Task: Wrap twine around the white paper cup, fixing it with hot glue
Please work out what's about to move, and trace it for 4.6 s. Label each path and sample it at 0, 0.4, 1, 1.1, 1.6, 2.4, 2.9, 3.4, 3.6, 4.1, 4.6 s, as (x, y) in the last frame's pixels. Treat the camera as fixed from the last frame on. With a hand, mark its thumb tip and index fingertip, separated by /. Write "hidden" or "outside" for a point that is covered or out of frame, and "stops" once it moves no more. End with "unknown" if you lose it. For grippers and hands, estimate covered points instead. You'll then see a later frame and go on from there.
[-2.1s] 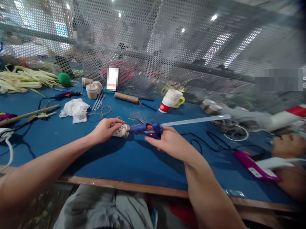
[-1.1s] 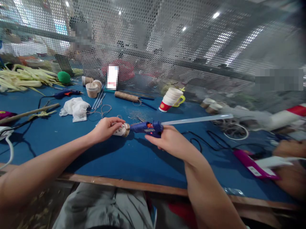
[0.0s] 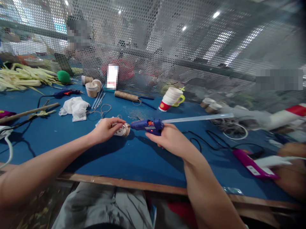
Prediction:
right hand: (146, 132)/(158, 144) (146, 131)/(157, 141) (146, 131)/(157, 141) (146, 131)/(157, 140) (146, 133)/(158, 143) (147, 134)/(160, 145) (148, 134)/(158, 143) (146, 131)/(152, 138) (146, 133)/(152, 140) (147, 134)/(156, 143) (147, 136)/(161, 148)

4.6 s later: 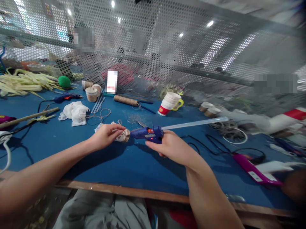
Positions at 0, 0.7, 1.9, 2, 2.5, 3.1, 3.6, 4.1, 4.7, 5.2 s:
white printed paper cup: (121, 135) (125, 130) (128, 138) (128, 138) (126, 141) (127, 142) (127, 142) (127, 141) (125, 136) (120, 129)
blue hot glue gun: (150, 134) (162, 112) (153, 119) stops
strand of jute twine: (104, 115) (104, 115) (117, 122) (123, 117) (125, 122) (126, 126) (129, 127) (129, 127) (128, 122) (105, 116)
left hand: (123, 131)/(126, 131) (124, 132)/(130, 130) (127, 142)/(135, 138) (127, 138)/(134, 132) (128, 134)/(131, 130) (128, 135)/(133, 132) (126, 137)/(133, 133) (126, 137)/(132, 133) (125, 129)/(128, 125) (122, 122)/(123, 120)
right hand: (146, 141)/(160, 153) (154, 119)/(158, 121) (130, 126)/(131, 128) (134, 122)/(135, 125) (138, 122)/(137, 120) (136, 123)/(135, 122) (134, 127)/(133, 125) (132, 128)/(132, 126) (134, 124)/(132, 122) (126, 133)/(129, 132)

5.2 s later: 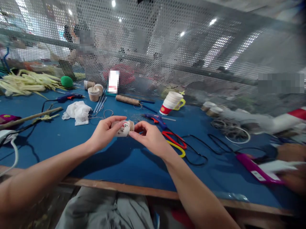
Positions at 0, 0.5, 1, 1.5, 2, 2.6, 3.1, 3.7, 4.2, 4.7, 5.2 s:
white printed paper cup: (123, 128) (124, 128) (127, 128) (125, 129) (127, 133) (128, 136) (126, 137) stops
blue hot glue gun: (156, 120) (156, 120) (156, 120) (156, 120) (156, 120) (155, 118) (159, 111) (164, 121) (155, 131) (154, 134) (153, 135)
left hand: (125, 122)/(126, 119) (126, 124)/(128, 120) (126, 127)/(130, 121) (128, 126)/(130, 119) (128, 130)/(130, 123) (128, 134)/(131, 129) (128, 132)/(129, 130) (127, 130)/(127, 129) stops
right hand: (129, 132)/(132, 131) (130, 132)/(134, 132) (137, 122)/(137, 127) (136, 127)/(138, 130) (137, 124)/(129, 126) (155, 118)/(157, 117) (156, 121)/(159, 120) (155, 129)/(157, 132) (148, 139)/(158, 146) (148, 141)/(160, 149) (148, 142)/(159, 150)

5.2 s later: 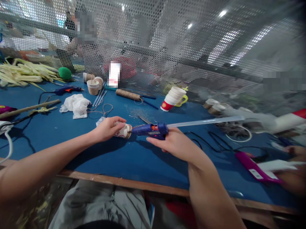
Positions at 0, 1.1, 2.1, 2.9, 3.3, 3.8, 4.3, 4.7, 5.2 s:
right hand: (148, 137)/(158, 146) (149, 133)/(158, 141) (150, 135)/(166, 147) (149, 136)/(161, 145) (150, 137)/(164, 146) (150, 137)/(164, 147) (150, 138)/(164, 149) (150, 139)/(156, 148) (150, 138)/(163, 148)

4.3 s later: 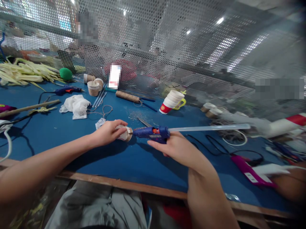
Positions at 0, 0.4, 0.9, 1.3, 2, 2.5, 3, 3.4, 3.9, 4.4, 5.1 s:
white printed paper cup: (124, 133) (124, 133) (124, 133) (124, 133) (124, 133) (127, 131) (128, 135) (129, 137) (129, 141) (130, 142) (130, 139)
blue hot glue gun: (154, 133) (154, 134) (154, 132) (155, 130) (154, 122) (153, 114) stops
strand of jute twine: (107, 111) (107, 111) (107, 111) (107, 111) (107, 111) (107, 111) (108, 113) (129, 116) (130, 114) (128, 116) (125, 119)
left hand: (126, 128)/(127, 126) (126, 128)/(127, 126) (126, 128)/(127, 125) (127, 130)/(128, 126) (126, 130)/(128, 127) (127, 136)/(133, 128) (129, 144)/(136, 137) (130, 134)/(134, 127) (132, 136)/(136, 131) (131, 140)/(136, 135) (130, 143)/(136, 140)
right hand: (149, 140)/(162, 151) (148, 141)/(154, 150) (149, 140)/(161, 150) (148, 137)/(160, 146) (146, 129)/(153, 135) (151, 114)/(153, 120) (126, 127)/(128, 133) (143, 117)/(146, 120) (140, 117)/(145, 119) (135, 119)/(140, 123) (132, 124)/(136, 126)

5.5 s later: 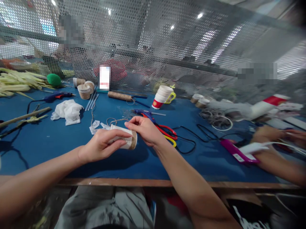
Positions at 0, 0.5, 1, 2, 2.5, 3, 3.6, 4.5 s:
white printed paper cup: (124, 138) (123, 133) (118, 126) (120, 130) (121, 131) (121, 132) (118, 132) (118, 132)
blue hot glue gun: (142, 113) (142, 113) (142, 113) (142, 113) (142, 113) (147, 103) (149, 121) (145, 127)
strand of jute twine: (118, 120) (118, 118) (117, 114) (108, 118) stops
left hand: (124, 141)/(130, 137) (121, 127)/(125, 126) (120, 127)/(123, 118) (122, 133)/(127, 122) (122, 133)/(125, 124) (121, 133)/(124, 126) (119, 132)/(122, 126) (119, 131)/(122, 125)
right hand: (123, 124)/(129, 126) (126, 117)/(128, 125) (127, 121)/(129, 124) (125, 125)/(123, 122) (154, 108)/(152, 108) (148, 112)/(148, 110) (144, 129)/(148, 134) (141, 136)/(153, 142)

